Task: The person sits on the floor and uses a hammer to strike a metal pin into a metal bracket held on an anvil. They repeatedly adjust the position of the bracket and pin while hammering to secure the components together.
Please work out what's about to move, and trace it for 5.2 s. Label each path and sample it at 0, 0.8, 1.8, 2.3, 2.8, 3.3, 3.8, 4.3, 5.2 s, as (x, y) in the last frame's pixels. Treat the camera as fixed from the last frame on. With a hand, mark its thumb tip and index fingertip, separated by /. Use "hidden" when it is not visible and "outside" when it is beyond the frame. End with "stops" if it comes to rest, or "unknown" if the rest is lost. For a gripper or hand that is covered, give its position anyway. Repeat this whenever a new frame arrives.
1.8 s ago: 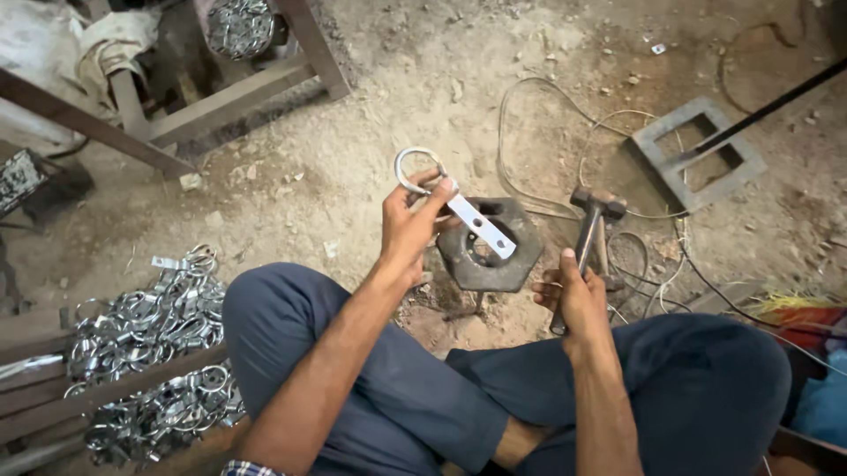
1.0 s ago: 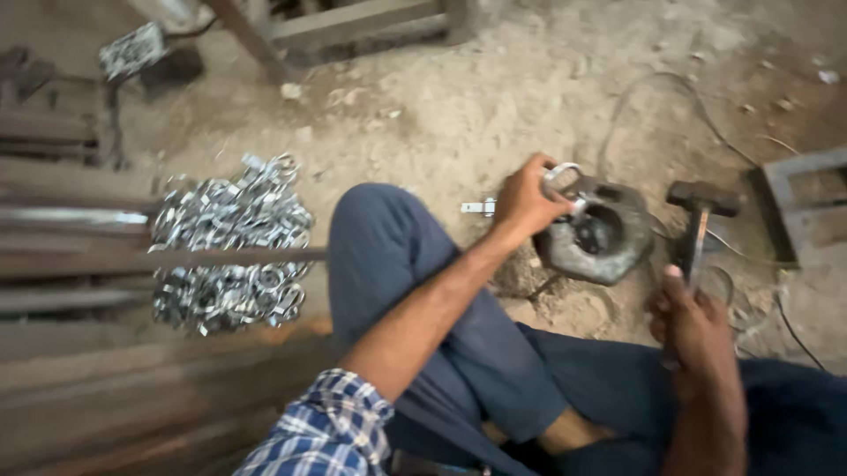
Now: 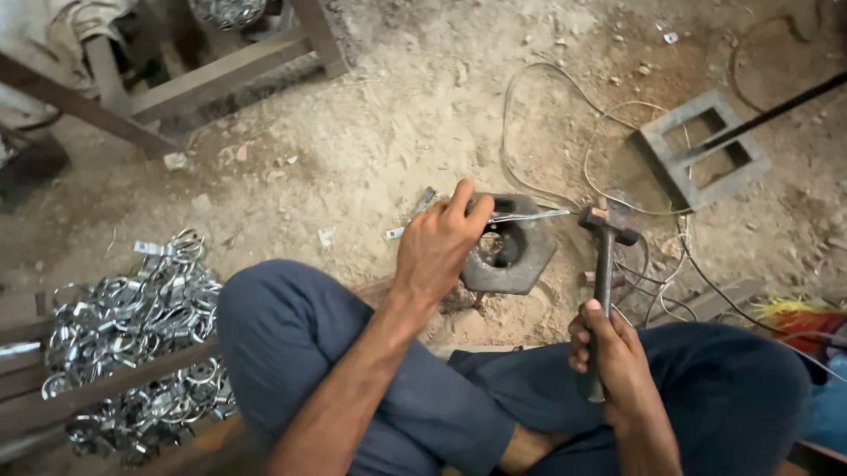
steel-handled hammer: (603, 280) (596, 273) (618, 277) (641, 282) (631, 280) (647, 280) outside (605, 350) (613, 338)
metal bracket with ring: (510, 217) (501, 225) (492, 229) stops
metal punch pin: hidden hidden hidden (531, 237) (537, 244) (546, 251) (542, 256) (523, 244) (538, 205)
left hand: (463, 219)/(474, 209) (478, 234)/(493, 215) outside (547, 243)/(542, 233) (547, 252)/(547, 234) (550, 255)/(558, 232) (544, 267)/(550, 240) (538, 253)/(539, 231) (547, 221)/(540, 199)
right hand: (588, 303)/(582, 323) (588, 291)/(578, 310) (604, 293)/(591, 310) (620, 296)/(603, 312) (611, 292)/(595, 314) (617, 321)/(602, 333) (657, 427)/(666, 407) (606, 407)/(574, 408) (608, 385)/(579, 391)

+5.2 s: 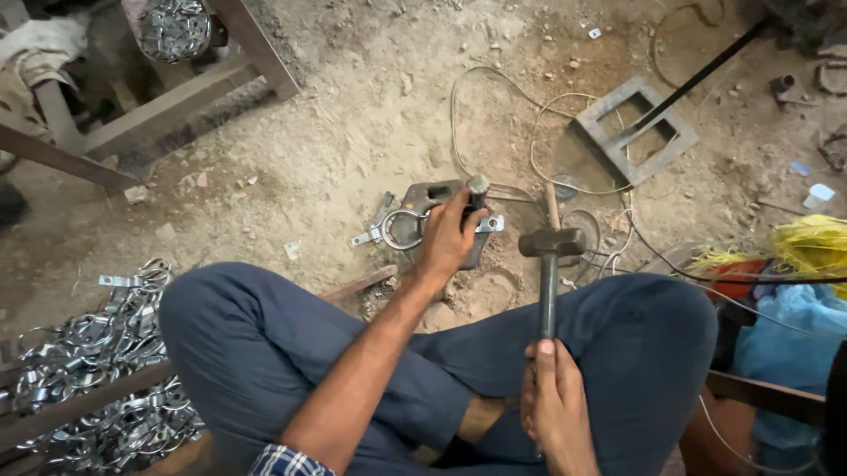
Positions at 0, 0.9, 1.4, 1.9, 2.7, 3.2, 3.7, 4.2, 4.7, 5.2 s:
steel-handled hammer: (548, 304) (556, 278) (562, 273) (567, 273) (545, 288) (576, 314) (517, 297) (494, 299) (490, 299) (486, 301)
metal bracket with ring: (439, 227) (439, 227) (439, 227) (439, 227) (439, 227) (439, 227) (460, 223) (466, 236) (454, 237) (463, 235)
metal punch pin: (474, 198) (466, 207) (459, 236) (476, 246) (481, 240) (459, 224) (405, 179) (406, 194) (389, 194) (378, 203)
left hand: (483, 211)/(475, 193) (475, 215)/(465, 194) (476, 238)/(475, 219) (477, 251)/(486, 226) (482, 246)/(486, 226) (467, 231)/(466, 215) (413, 193)/(407, 195) (420, 215)/(414, 207) (399, 216)/(396, 215) (405, 216)/(399, 213)
right hand: (547, 345)/(526, 357) (573, 322)/(547, 341) (579, 321)/(550, 334) (572, 323)/(553, 336) (519, 355)/(546, 339) (576, 365)/(545, 374) (522, 334)/(515, 351) (500, 351)/(503, 341) (487, 350)/(496, 338) (479, 351)/(492, 343)

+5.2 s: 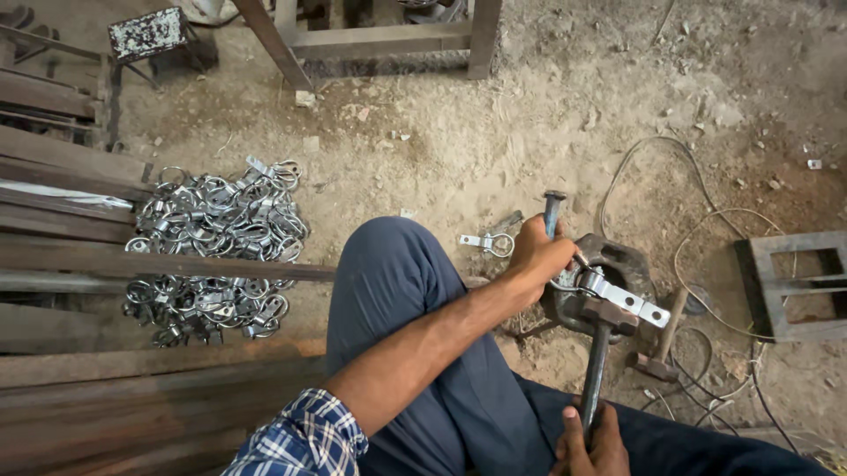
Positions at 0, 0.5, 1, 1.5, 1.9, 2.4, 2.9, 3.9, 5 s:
steel-handled hammer: (596, 364) (596, 363) (597, 363) (595, 364) (594, 364) (594, 365) (592, 364) (593, 361) (576, 372)
metal punch pin: (551, 218) (565, 221) (569, 222) (567, 223) (566, 222) (565, 224) (563, 224) (581, 237) (566, 242)
left hand: (570, 244)/(567, 238) (580, 255)/(575, 245) (584, 256)/(574, 249) (583, 256)/(574, 248) (583, 257)/(573, 250) (580, 257)/(571, 249) (580, 256)/(572, 247) (590, 271)/(568, 255) (576, 264)/(562, 251)
right hand: (566, 406)/(578, 405) (565, 405)/(577, 402) (564, 405)/(579, 401) (563, 404)/(578, 400) (562, 405)/(576, 400) (561, 406)/(575, 402) (560, 405)/(573, 401) (576, 408)/(608, 379) (566, 361)/(616, 329)

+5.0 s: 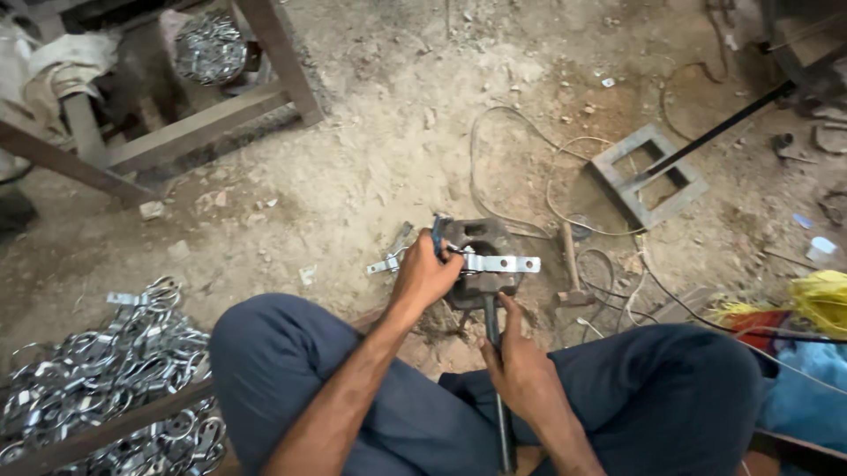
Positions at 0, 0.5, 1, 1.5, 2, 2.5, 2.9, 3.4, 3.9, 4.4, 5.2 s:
steel-handled hammer: (495, 346) (515, 343) (581, 337) (570, 343) (589, 331) (617, 267) (593, 252) (598, 256) (593, 264) (592, 267) (616, 318)
metal bracket with ring: (484, 263) (482, 259) (482, 256) (476, 254) (490, 250) (500, 252) (480, 257) (482, 255) (474, 253) stops
metal punch pin: (438, 238) (450, 250) (457, 250) (449, 231) (479, 236) (573, 256) (552, 249) (511, 231) (510, 241) (508, 243) (520, 244)
left hand: (454, 253)/(440, 247) (455, 276)/(448, 249) (448, 265)/(459, 242) (452, 241)/(446, 234) (483, 255)/(486, 229) (531, 275)/(539, 239) (512, 271)/(514, 238) (528, 250)/(522, 234) (526, 252)/(527, 241) (524, 254)/(511, 253) (528, 254)/(521, 241)
right hand: (483, 342)/(508, 292) (500, 316)/(501, 306) (591, 304)/(567, 299) (577, 305)/(553, 300) (581, 294)/(571, 306) (586, 248)/(598, 261) (565, 231)/(576, 243) (601, 222)/(578, 232) (599, 233)/(583, 245) (603, 234)/(580, 246) (619, 292)/(601, 302)

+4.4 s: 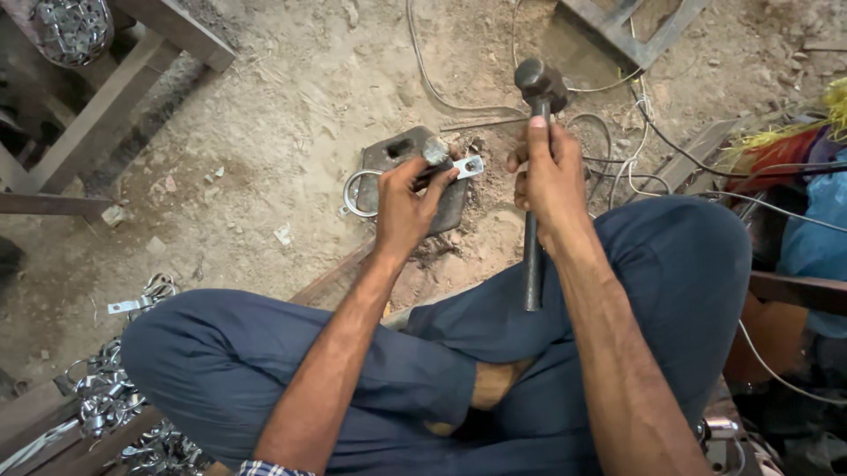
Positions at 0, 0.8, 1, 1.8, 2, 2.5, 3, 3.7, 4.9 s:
steel-handled hammer: (537, 161) (558, 225) (532, 257) (567, 273) (651, 305) (642, 284) (634, 285) (629, 288) (554, 276)
metal punch pin: (431, 161) (448, 158) (448, 160) (426, 171) (408, 168) (425, 165) (429, 162) (430, 161) (452, 159)
left hand: (453, 169)/(441, 172) (459, 167)/(449, 154) (458, 170)/(448, 153) (443, 177)/(434, 166) (436, 169)/(432, 152) (452, 166)/(451, 149) (454, 166)/(454, 149) (454, 166)/(454, 149) (466, 168)/(454, 157)
right hand: (540, 117)/(521, 138) (552, 194)/(542, 208) (518, 232)/(526, 242) (578, 269)/(556, 275) (670, 294)/(626, 289) (663, 280)/(616, 279) (655, 276)/(607, 279) (651, 275)/(603, 277) (542, 269)/(532, 269)

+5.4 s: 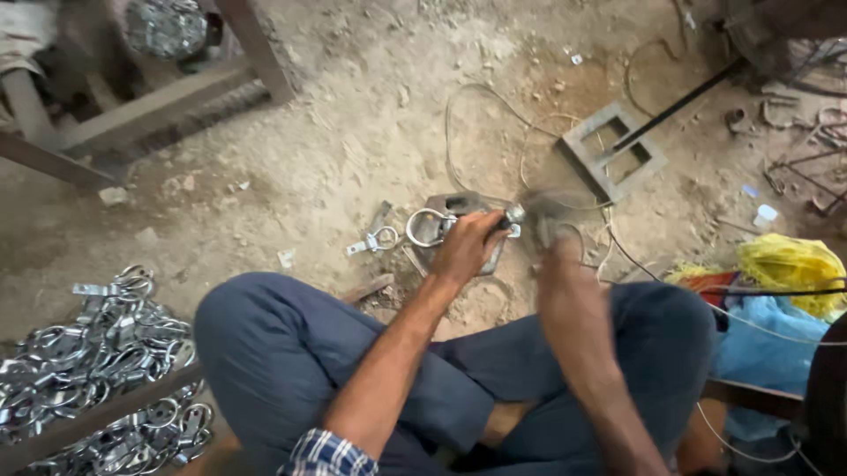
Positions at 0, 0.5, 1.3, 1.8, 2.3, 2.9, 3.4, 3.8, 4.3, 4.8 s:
steel-handled hammer: (561, 264) (597, 321) (586, 313) (601, 314) (594, 310) (592, 314) (575, 315) (752, 269) (601, 336) (555, 252)
metal punch pin: (504, 221) (448, 187) (379, 191) (472, 204) (481, 209) (497, 208) (505, 214) stops
left hand: (503, 227)/(497, 214) (469, 194)/(456, 187) (403, 202)/(387, 205) (490, 211)/(491, 205) (502, 213)/(503, 204) (514, 216)/(508, 201) (514, 224)/(510, 202) (507, 231)/(504, 211) (508, 227)/(504, 207) (509, 228)/(505, 214)
right hand: (565, 264)/(582, 251) (622, 295)/(578, 308) (603, 297)/(567, 304) (619, 296)/(581, 304) (616, 294)/(576, 304) (613, 295)/(574, 305) (569, 297)/(560, 308) (588, 273)/(592, 283) (624, 317)/(585, 327) (556, 265)/(559, 263)

